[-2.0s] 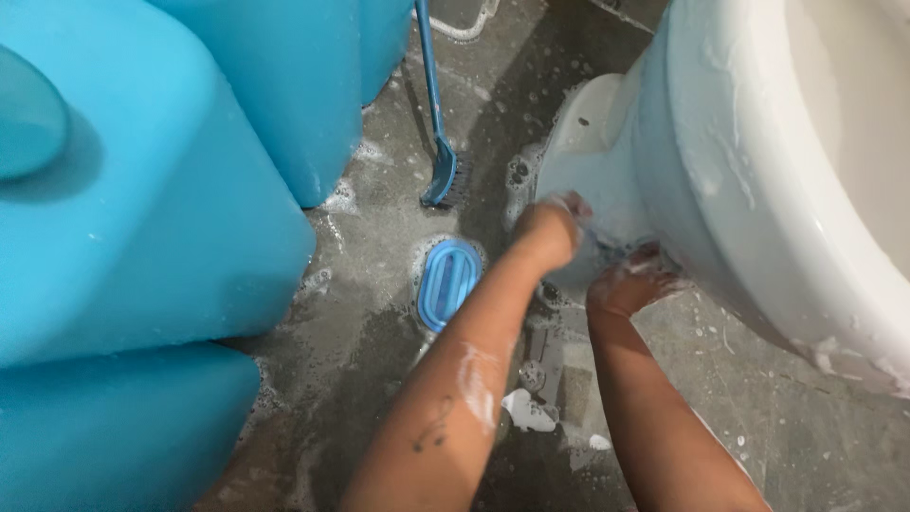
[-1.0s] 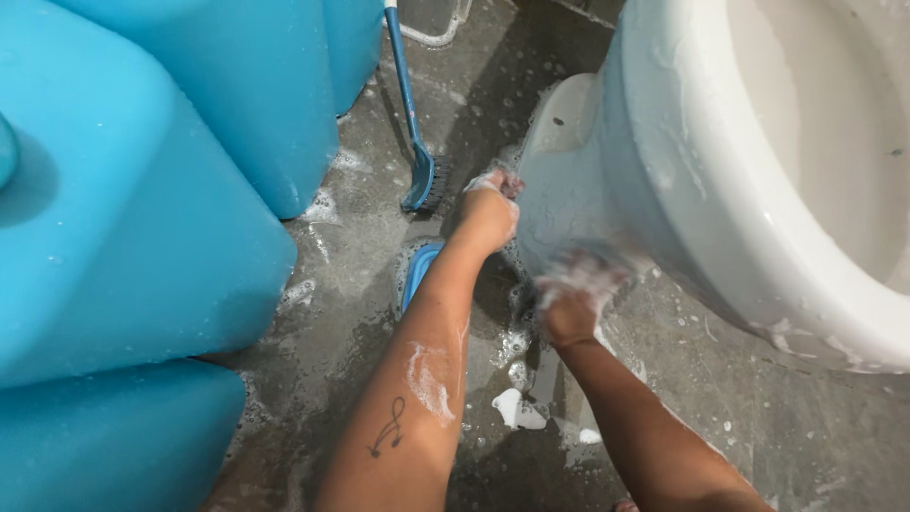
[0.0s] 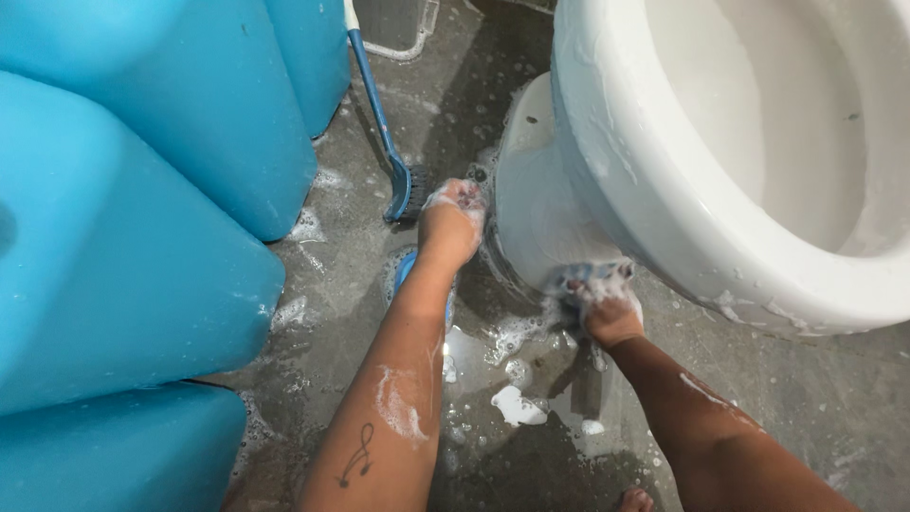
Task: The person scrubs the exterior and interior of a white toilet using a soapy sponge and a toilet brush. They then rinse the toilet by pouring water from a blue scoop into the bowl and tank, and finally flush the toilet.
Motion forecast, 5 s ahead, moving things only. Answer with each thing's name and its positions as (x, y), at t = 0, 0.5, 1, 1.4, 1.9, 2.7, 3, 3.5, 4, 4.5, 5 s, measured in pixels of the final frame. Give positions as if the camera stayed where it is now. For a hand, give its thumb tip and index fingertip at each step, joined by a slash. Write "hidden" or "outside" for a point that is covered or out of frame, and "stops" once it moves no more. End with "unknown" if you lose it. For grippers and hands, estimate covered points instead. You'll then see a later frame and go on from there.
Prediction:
blue and white patterned cloth: (583, 284) (576, 275) (498, 237) (591, 249) (619, 253) (610, 246) (720, 338) (644, 136) (809, 282) (653, 105) outside
left hand: (478, 202)/(471, 195) (475, 200)/(466, 192) (461, 209)/(454, 200) (510, 257)/(513, 245) (527, 221)/(538, 196) (496, 193)/(500, 178) (506, 183)/(506, 174) (508, 105)/(503, 97) (564, 60)/(552, 46) (543, 22)/(537, 12) (603, 36)/(587, 17)
right hand: (585, 299)/(584, 291) (582, 260)/(581, 256) (513, 230)/(507, 222) (600, 257)/(617, 250) (623, 245)/(643, 232) (583, 249)/(567, 215) (718, 353)/(676, 304) (567, 186)/(531, 158) (771, 365)/(687, 291) (606, 172)/(589, 179) (909, 226)/(881, 179)

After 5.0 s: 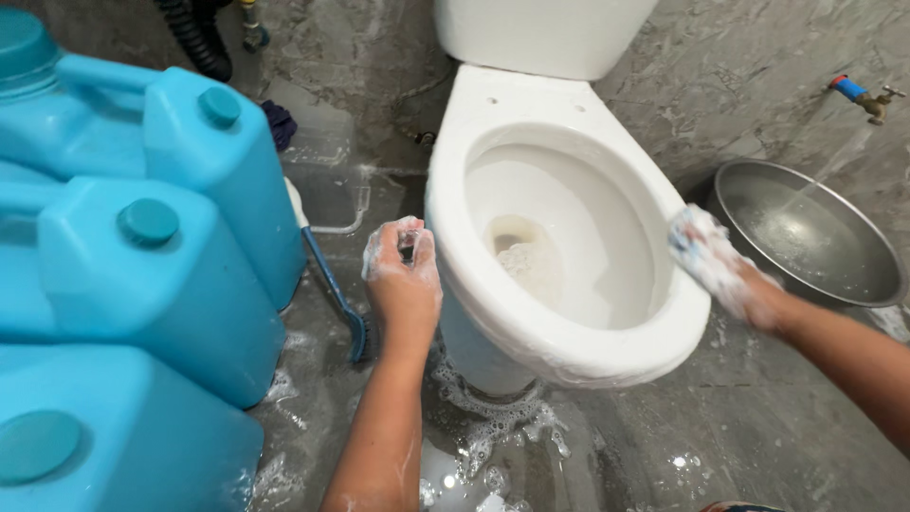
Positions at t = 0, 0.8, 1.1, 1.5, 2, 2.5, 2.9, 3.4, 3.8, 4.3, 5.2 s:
blue and white patterned cloth: (701, 245) (583, 351) (422, 239) (434, 255) (444, 221) (497, 295) (362, 295) (381, 330) (370, 344) (379, 330) (351, 377)
blue oval scrub pad with handle: (372, 420) (372, 420) (372, 420) (372, 420) (372, 420) (372, 420) (372, 420) (372, 420) (372, 420) (377, 426) (531, 188)
left hand: (426, 234)/(417, 225) (452, 214)/(447, 203) (414, 204)/(412, 198) (387, 226)/(383, 216) (384, 249)/(382, 238) (395, 339)/(408, 296) (346, 313)/(355, 262) (361, 339)/(358, 321) (358, 334)/(362, 323) (370, 329)/(372, 310) (356, 313)/(357, 302)
right hand: (691, 269)/(671, 240) (538, 380)/(519, 318) (418, 292)/(414, 288) (434, 305)/(410, 286) (444, 290)/(454, 286) (476, 377)/(458, 351) (345, 311)/(340, 292) (370, 328)/(360, 326) (418, 417)/(378, 403) (399, 428)/(390, 421) (550, 144)/(536, 153)

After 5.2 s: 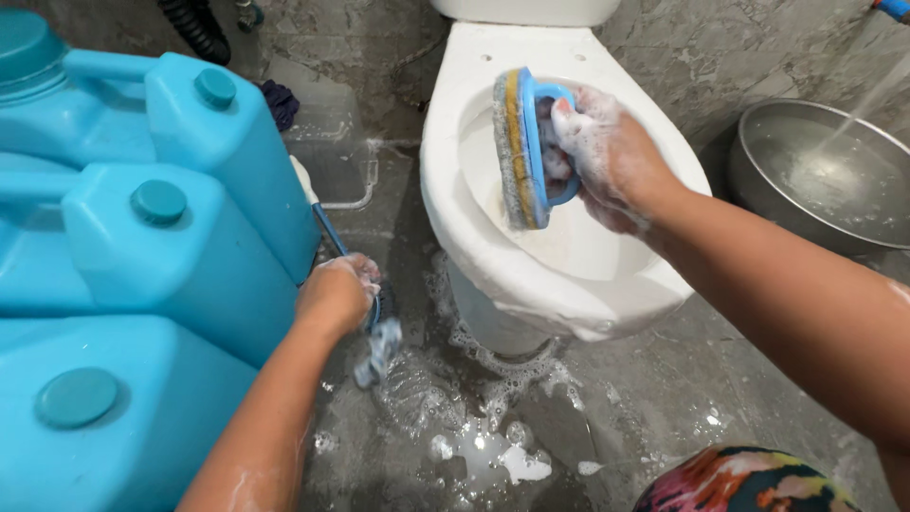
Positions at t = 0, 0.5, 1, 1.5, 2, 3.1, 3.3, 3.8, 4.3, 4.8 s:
blue oval scrub pad with handle: (529, 148) (507, 210) (466, 131) (463, 224) (532, 201) (476, 149) (492, 130) (513, 125) (509, 134) (629, 272)
left hand: (372, 284)/(373, 273) (441, 119)/(422, 93) (446, 96)/(430, 61) (454, 80)/(437, 57) (460, 88)/(446, 61) (463, 100)/(448, 79) (462, 95)/(448, 73) (459, 99)/(451, 75) (451, 108)/(453, 77) (444, 112)/(449, 81)
right hand: (549, 101)/(536, 113) (478, 195)/(475, 223) (485, 122)/(475, 139) (467, 231)/(463, 231) (509, 241)/(475, 222) (466, 163)/(463, 170) (514, 142)/(505, 148) (501, 142)/(487, 149) (502, 149)/(489, 157) (577, 290)/(579, 301)

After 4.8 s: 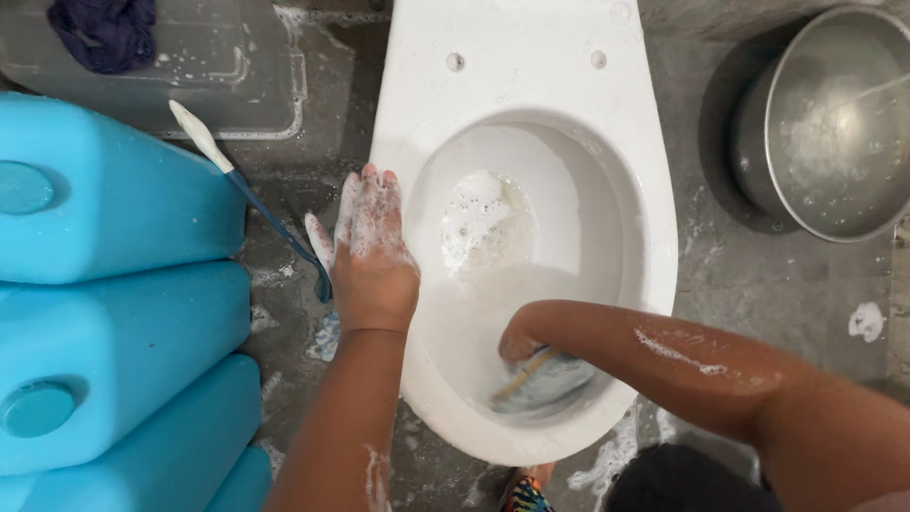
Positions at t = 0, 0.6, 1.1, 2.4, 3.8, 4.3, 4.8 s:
blue oval scrub pad with handle: (543, 381) (448, 290) (495, 383) (517, 384) (607, 220) (565, 297) (585, 268)
left hand: (382, 229)/(389, 175) (386, 229)/(387, 177) (385, 224)/(389, 178) (391, 233)/(394, 189) (396, 217)/(394, 181) (388, 205)/(383, 176) (391, 202)/(379, 178)
right hand: (503, 359)/(504, 354) (440, 239)/(433, 274) (461, 347)/(466, 359) (479, 373)/(490, 349) (561, 262)/(568, 249) (543, 297)/(548, 303) (588, 266)/(573, 266)

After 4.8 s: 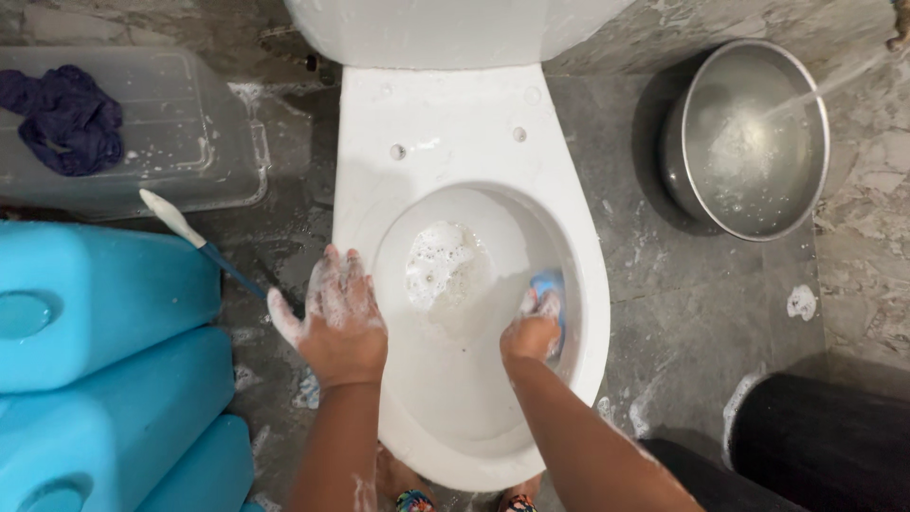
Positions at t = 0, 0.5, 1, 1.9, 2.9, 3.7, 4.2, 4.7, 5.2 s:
blue oval scrub pad with handle: (547, 302) (507, 211) (437, 207) (392, 260) (456, 414) (511, 324) (488, 404) (492, 377) (409, 291)
right hand: (550, 301)/(537, 300) (479, 219)/(485, 209) (435, 239)/(422, 216) (394, 264)/(396, 261) (468, 404)/(462, 394) (521, 334)/(525, 320) (479, 408)/(493, 392) (487, 382)/(515, 356) (399, 306)/(393, 316)

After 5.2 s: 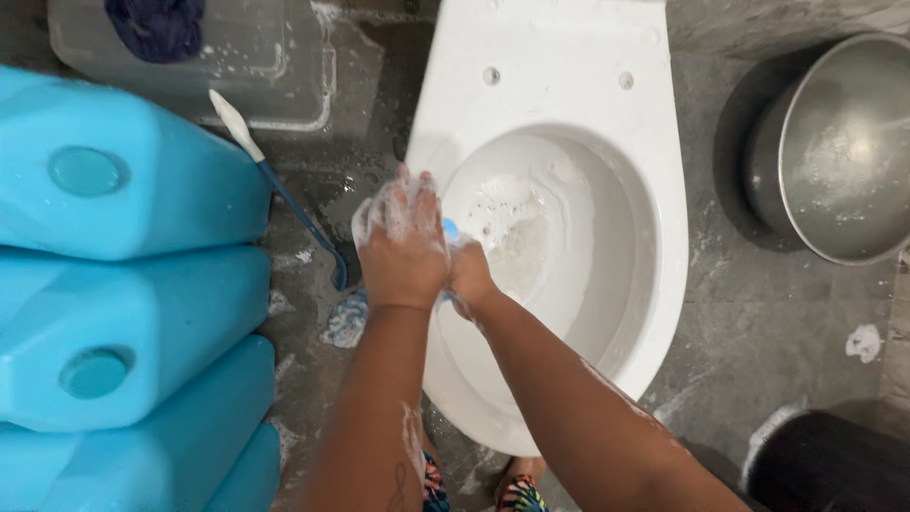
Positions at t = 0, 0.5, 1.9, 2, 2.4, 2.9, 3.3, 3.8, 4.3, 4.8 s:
blue oval scrub pad with handle: (451, 249) (518, 369) (281, 304) stops
long blue toilet brush with white grip: (287, 195) (287, 195) (287, 195) (287, 195) (290, 178) (270, 193) (144, 365) (556, 409) (553, 374) (522, 329)
left hand: (429, 208)/(425, 180) (425, 288)/(420, 230) (297, 370)/(257, 353) (297, 366)/(260, 347) (308, 352)/(285, 329) (313, 342)/(297, 320) (339, 412)/(311, 402) (334, 333)/(302, 318) (393, 273)/(346, 237) (395, 289)/(361, 246)
right hand: (436, 264)/(429, 272) (526, 369)/(530, 362) (327, 260)/(333, 252) (322, 228)/(324, 217) (269, 103)/(277, 100) (242, 104)/(261, 100) (200, 325)/(216, 319) (751, 469)/(742, 475) (655, 421)/(655, 429) (556, 390)/(573, 380)

